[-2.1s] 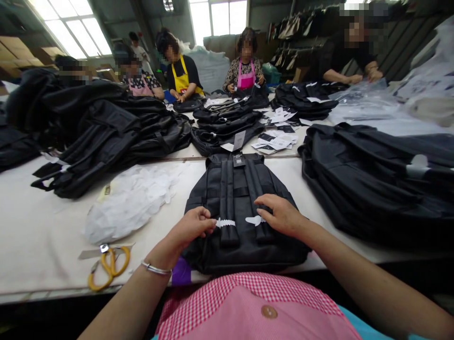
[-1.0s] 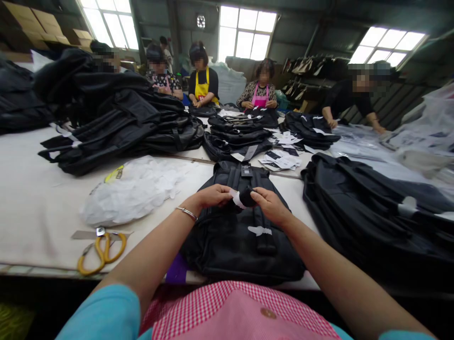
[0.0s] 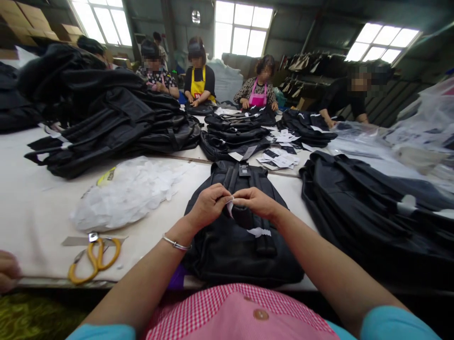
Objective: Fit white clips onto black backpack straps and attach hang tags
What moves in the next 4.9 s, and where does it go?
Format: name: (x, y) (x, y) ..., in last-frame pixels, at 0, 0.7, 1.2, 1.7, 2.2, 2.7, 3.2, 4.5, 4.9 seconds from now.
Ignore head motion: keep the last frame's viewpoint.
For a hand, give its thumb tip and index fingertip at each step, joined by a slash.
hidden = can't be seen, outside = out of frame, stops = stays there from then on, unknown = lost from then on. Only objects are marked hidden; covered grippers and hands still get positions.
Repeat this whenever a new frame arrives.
black backpack: (241, 227) (243, 225) (244, 226) (246, 230) (247, 227) (251, 223) (249, 222) (253, 226) (255, 229)
white serrated plastic clip: (231, 206) (286, 217) (251, 221) (254, 221) (241, 233) (226, 238) (231, 242) (221, 219) (207, 222)
left hand: (231, 197)/(232, 203) (211, 187)/(203, 191) (230, 204)/(221, 203) (212, 216)/(233, 235) (200, 223)/(205, 232) (197, 229)/(214, 244) (215, 212)/(221, 215) (187, 188)/(188, 204) (206, 186)/(202, 193)
right hand: (232, 202)/(229, 204) (278, 183)/(280, 189) (246, 184)/(243, 196) (238, 198)/(245, 207) (230, 231)/(230, 238) (208, 224)/(219, 228) (210, 234)/(219, 237) (214, 225)/(203, 212) (204, 218)/(194, 215)

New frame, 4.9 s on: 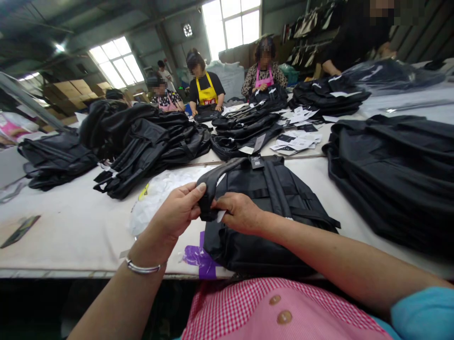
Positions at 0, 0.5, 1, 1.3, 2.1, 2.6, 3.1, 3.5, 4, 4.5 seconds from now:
white serrated plastic clip: (221, 215) (227, 200) (233, 203) (233, 207) (263, 185) (264, 208) (257, 209) (252, 208) (239, 221) (239, 223)
left hand: (207, 184)/(208, 190) (197, 198)/(199, 201) (214, 221)/(215, 220) (217, 224)/(223, 217) (222, 213)/(227, 217) (225, 216)/(231, 217) (229, 218)/(234, 219) (229, 217)/(234, 221) (228, 216)/(232, 220) (227, 217)/(226, 222)
right hand: (218, 212)/(209, 211) (226, 202)/(221, 198) (231, 202)/(232, 196) (230, 205)/(225, 202) (256, 180)/(242, 182) (257, 195)/(249, 206) (260, 187)/(252, 195) (262, 186)/(255, 191) (247, 221)/(245, 224) (248, 225)/(246, 231)

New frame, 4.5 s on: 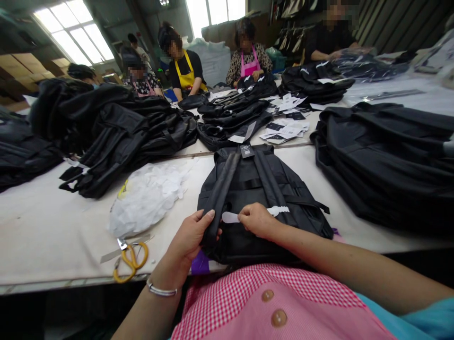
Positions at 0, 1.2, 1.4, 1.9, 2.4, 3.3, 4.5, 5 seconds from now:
black backpack: (255, 204) (245, 207) (246, 207) (244, 207) (245, 206) (245, 206) (252, 204) (255, 205)
white serrated plastic clip: (231, 217) (236, 219) (226, 215) (219, 214) (223, 214) (223, 216) (224, 213) (216, 205)
left hand: (217, 213)/(217, 218) (223, 220)/(225, 221) (225, 221)/(226, 225) (222, 219)/(230, 219) (223, 218)/(229, 222) (225, 221)/(230, 227) (224, 210)/(226, 227) unknown
right hand: (240, 219)/(238, 224) (239, 224)/(230, 218) (228, 214)/(226, 218) (214, 214)/(217, 218) (223, 214)/(216, 212) (221, 213)/(221, 215) (229, 211)/(236, 222) (230, 199)/(233, 222)

